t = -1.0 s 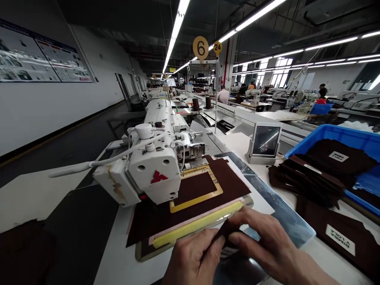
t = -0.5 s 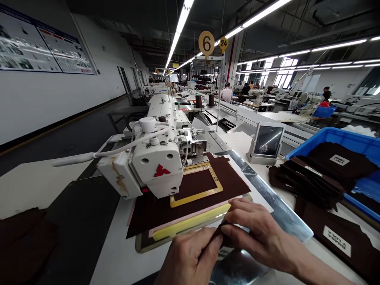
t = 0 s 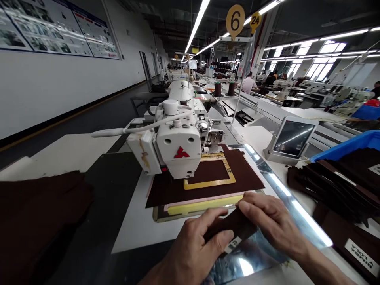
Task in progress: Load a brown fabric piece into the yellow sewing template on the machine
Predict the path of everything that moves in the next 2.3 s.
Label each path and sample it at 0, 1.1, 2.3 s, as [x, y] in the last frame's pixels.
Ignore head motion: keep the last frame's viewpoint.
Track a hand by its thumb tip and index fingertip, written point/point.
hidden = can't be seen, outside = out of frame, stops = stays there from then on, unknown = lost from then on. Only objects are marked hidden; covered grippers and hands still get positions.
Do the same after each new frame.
small brown fabric piece with white label: [234, 228] [236, 223] [204, 176]
left hand: [229, 232]/[231, 217] [213, 214]/[214, 232] [188, 191]/[190, 186]
right hand: [243, 206]/[250, 222] [236, 187]/[240, 201] unknown

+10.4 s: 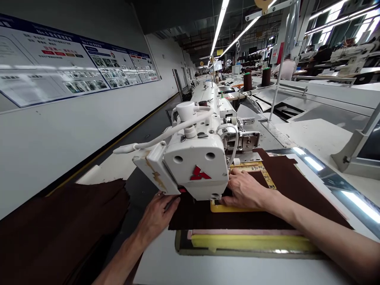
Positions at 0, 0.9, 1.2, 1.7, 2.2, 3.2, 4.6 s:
small brown fabric piece with white label: [228, 193] [229, 191] [228, 192] [229, 192] [226, 201] [229, 221] [230, 227]
left hand: [178, 201]/[180, 198] [170, 196]/[173, 200] [171, 197]/[174, 201] [172, 197]/[176, 199] [174, 199]/[178, 198] stops
right hand: [222, 201]/[224, 192] [223, 197]/[221, 188] [222, 196]/[220, 187] [223, 197]/[221, 187] [225, 206]/[221, 192] [231, 232]/[221, 210] [236, 229]/[230, 219]

